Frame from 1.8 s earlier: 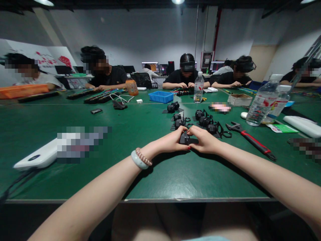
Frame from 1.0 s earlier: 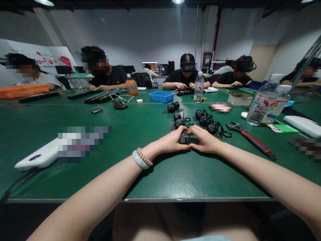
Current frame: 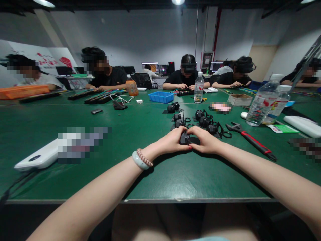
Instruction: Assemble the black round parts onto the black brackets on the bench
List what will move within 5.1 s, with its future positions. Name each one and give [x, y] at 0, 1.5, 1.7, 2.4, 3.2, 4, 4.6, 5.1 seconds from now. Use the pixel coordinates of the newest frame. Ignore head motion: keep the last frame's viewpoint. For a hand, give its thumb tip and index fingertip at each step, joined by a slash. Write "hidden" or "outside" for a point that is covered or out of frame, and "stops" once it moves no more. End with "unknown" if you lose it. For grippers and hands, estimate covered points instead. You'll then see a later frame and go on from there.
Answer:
black round part with bracket: [186, 139] [185, 134] [185, 134] [186, 135] [186, 134] [182, 129] [181, 129] [181, 133]
red-handled adjustable wrench: [250, 139] [250, 139] [250, 139] [250, 139] [250, 139] [267, 131] hidden hidden
left hand: [192, 148]/[189, 133] [191, 145]/[189, 125] [192, 144]/[189, 124] [192, 145]/[189, 125] [192, 143]/[189, 124] [189, 136]/[185, 119] [179, 130]/[186, 120] [177, 123]/[189, 124]
right hand: [192, 146]/[187, 136] [235, 130]/[240, 129] unknown

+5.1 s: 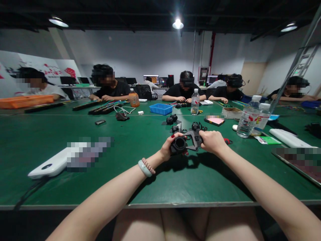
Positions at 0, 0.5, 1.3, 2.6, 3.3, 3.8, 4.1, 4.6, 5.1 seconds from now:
red-handled adjustable wrench: [208, 141] [205, 144] [203, 146] [199, 148] [205, 145] [217, 137] [235, 136] [235, 141] [232, 147]
left hand: [176, 136]/[186, 137] [175, 136]/[183, 136] [172, 137]/[182, 138] [173, 138]/[182, 138] [179, 141]/[183, 138] [180, 141]/[184, 138] [185, 148]/[186, 141] stops
right hand: [203, 141]/[202, 137] [203, 144]/[201, 141] [190, 156]/[192, 131] [191, 157]/[192, 132] [194, 154]/[193, 132] [204, 136]/[213, 123] [218, 129]/[231, 130] [218, 137]/[230, 136] [220, 138]/[231, 140]

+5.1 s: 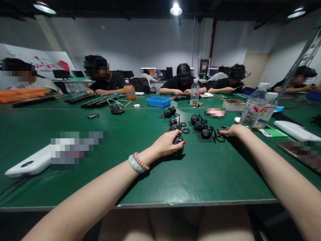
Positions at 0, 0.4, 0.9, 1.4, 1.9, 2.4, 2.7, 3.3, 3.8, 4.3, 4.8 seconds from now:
black round part with bracket: [179, 140] [179, 140] [179, 140] [179, 141] [180, 141] [179, 147] stops
left hand: [184, 144]/[183, 135] [184, 144]/[183, 135] [184, 144]/[184, 135] [184, 146]/[184, 136] [186, 145]/[185, 137] [183, 145]/[183, 137] [179, 142]/[182, 136] [181, 142]/[183, 139] [182, 143]/[183, 140] [182, 144]/[183, 141] [182, 143]/[185, 138]
right hand: [221, 132]/[232, 133] [220, 132]/[231, 132] [220, 132]/[232, 132] [219, 128]/[233, 128] [193, 147]/[194, 132] [187, 156]/[184, 141] [186, 153]/[184, 143] [185, 147]/[185, 141] stops

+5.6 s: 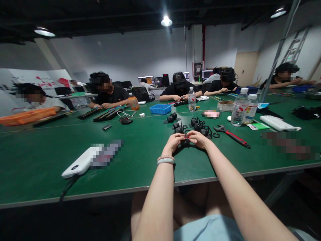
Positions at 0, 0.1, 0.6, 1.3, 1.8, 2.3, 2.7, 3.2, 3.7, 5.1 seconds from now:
left hand: [186, 138]/[186, 135] [186, 137]/[186, 135] [185, 148]/[189, 137] [185, 151]/[187, 138] [185, 152]/[185, 137] [185, 142]/[184, 136] [186, 143]/[186, 138] [187, 143]/[186, 138] [187, 143]/[187, 138] [184, 142]/[185, 138]
right hand: [188, 138]/[187, 135] [188, 138]/[187, 135] [192, 145]/[185, 136] [191, 147]/[185, 138] [192, 146]/[185, 136] [189, 143]/[187, 137] [188, 143]/[186, 137] [189, 144]/[186, 137] [189, 143]/[186, 138] [186, 154]/[180, 140]

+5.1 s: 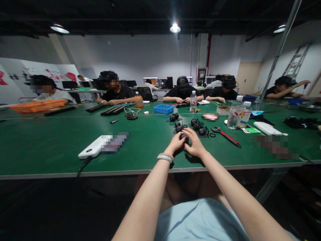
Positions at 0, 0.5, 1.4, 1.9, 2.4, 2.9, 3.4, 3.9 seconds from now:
left hand: [184, 137]/[185, 134] [185, 135]/[184, 133] [188, 142]/[185, 134] [188, 138]/[184, 135] [191, 138]/[183, 138] stops
right hand: [185, 146]/[181, 134] [170, 159]/[160, 149] [189, 136]/[186, 133] [189, 133]/[183, 133] stops

